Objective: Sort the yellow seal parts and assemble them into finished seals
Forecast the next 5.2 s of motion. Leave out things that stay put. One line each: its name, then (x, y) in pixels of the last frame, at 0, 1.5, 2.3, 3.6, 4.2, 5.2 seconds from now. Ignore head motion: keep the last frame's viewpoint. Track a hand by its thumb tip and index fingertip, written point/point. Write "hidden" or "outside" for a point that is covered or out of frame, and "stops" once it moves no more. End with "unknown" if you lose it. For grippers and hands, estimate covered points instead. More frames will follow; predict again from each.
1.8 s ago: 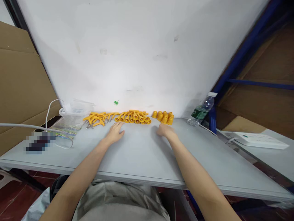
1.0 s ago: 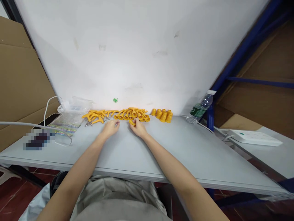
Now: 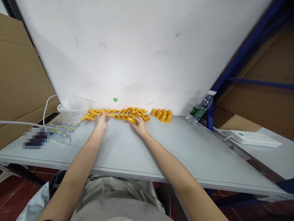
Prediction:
yellow T-handle with metal spiral: (106, 115) (117, 116) stops
left hand: (108, 112)/(103, 110) (119, 117)/(116, 110) (118, 119)/(120, 116) (121, 118)/(119, 115) stops
right hand: (131, 123)/(131, 118) (130, 119)/(130, 115) (134, 113)/(136, 121) (132, 116)/(132, 115) (132, 114)/(134, 117) (132, 114)/(133, 119)

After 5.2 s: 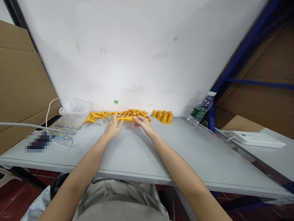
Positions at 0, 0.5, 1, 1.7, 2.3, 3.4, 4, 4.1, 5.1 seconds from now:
yellow cone-shaped sleeve: (130, 118) (131, 120) (130, 121) (125, 118) (131, 112) (129, 113) stops
yellow T-handle with metal spiral: (119, 118) (120, 119) (119, 118) (113, 116) (130, 105) (129, 107) stops
yellow cone-shaped sleeve: (164, 119) (164, 119) (164, 119) (164, 119) (164, 119) (164, 119) (163, 118) (162, 118) (157, 122)
left hand: (122, 120)/(120, 117) (124, 121)/(121, 117) (121, 119)/(118, 116) (115, 116)/(111, 112) (115, 116)/(113, 112) (119, 118)/(116, 113) (120, 118)/(118, 114) (120, 118)/(118, 114) (98, 123)/(100, 118)
right hand: (133, 117)/(134, 121) (133, 114)/(135, 121) (132, 116)/(131, 122) (127, 114)/(125, 118) (129, 114)/(129, 109) (127, 116)/(129, 112) (159, 119)/(160, 114) (159, 122)/(159, 118) (153, 123)/(156, 125)

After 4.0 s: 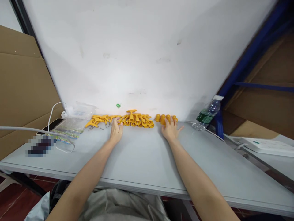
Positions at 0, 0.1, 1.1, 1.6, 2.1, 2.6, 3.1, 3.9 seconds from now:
yellow cone-shaped sleeve: (167, 122) (166, 123) (161, 127) (160, 126) (160, 127) (160, 126) (153, 127) (142, 126)
yellow T-handle with metal spiral: (90, 123) (90, 123) (91, 126) (92, 128) (97, 125) (103, 104) (119, 127) (121, 130)
left hand: (122, 122)/(120, 118) (122, 122)/(120, 118) (100, 127)/(102, 122) (100, 125)/(102, 119) (99, 125)/(100, 125) (103, 106)/(104, 105) (121, 127)/(120, 126) (122, 130)/(122, 130)
right hand: (163, 123)/(163, 118) (163, 127)/(162, 123) (156, 127)/(159, 129) (156, 128)/(159, 129) (156, 128)/(159, 129) (156, 127)/(158, 129) (155, 133)/(153, 130) (141, 128)/(142, 124)

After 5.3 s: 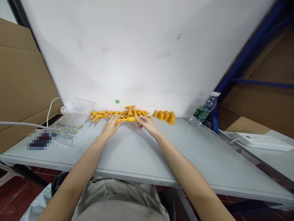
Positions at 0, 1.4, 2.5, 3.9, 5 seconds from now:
yellow cone-shaped sleeve: (131, 119) (132, 118) (135, 111) (126, 114) (123, 116)
yellow T-handle with metal spiral: (119, 120) (119, 120) (133, 106) (124, 111) (124, 111)
left hand: (121, 121)/(121, 117) (123, 121)/(122, 117) (123, 123)/(123, 114) (125, 131)/(126, 130) (125, 131)/(127, 130)
right hand: (135, 118)/(134, 119) (134, 120)/(133, 116) (133, 111)/(135, 108) (124, 117)/(124, 112) unknown

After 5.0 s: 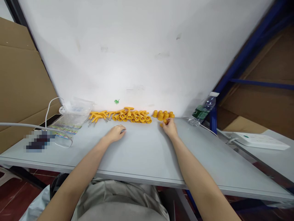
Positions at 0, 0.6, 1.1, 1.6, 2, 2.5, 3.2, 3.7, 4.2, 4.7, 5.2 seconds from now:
yellow cone-shaped sleeve: hidden (156, 120) (156, 120) (156, 121) (158, 118) (126, 125) (127, 123) (130, 120) stops
yellow T-handle with metal spiral: (93, 115) (93, 115) (92, 113) (97, 115) (101, 116) (105, 115) (111, 116) (115, 118) (118, 121) stops
left hand: (125, 131)/(126, 131) (124, 131)/(126, 130) (98, 119)/(98, 116) unknown

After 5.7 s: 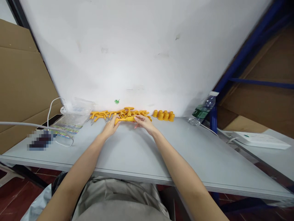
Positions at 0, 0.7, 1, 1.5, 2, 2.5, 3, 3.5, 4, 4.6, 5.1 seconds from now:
yellow cone-shaped sleeve: (130, 118) (130, 118) (129, 118) (130, 118) (129, 119) (130, 119) (129, 119) (131, 120) (131, 119) (137, 110) (121, 111)
yellow T-handle with metal spiral: (118, 120) (117, 120) (117, 119) (117, 120) (117, 119) (117, 120) (117, 119) (118, 121) (118, 120) (130, 104) (119, 106)
left hand: (121, 122)/(120, 119) (120, 122)/(120, 119) (119, 121)/(119, 119) (120, 121)/(119, 119) (120, 121)/(119, 119) (120, 121)/(119, 118) (120, 121)/(119, 119) (121, 121)/(120, 119) (121, 122)/(120, 119) (120, 120)/(117, 112) (113, 118)/(112, 113)
right hand: (133, 117)/(132, 117) (132, 118)/(131, 117) (132, 119)/(132, 115) (131, 119)/(131, 115) (131, 116)/(134, 120) (132, 114)/(132, 120) (131, 116)/(132, 119) (132, 113)/(134, 122) (133, 113)/(132, 119) (133, 110)/(135, 106) (121, 114)/(119, 110)

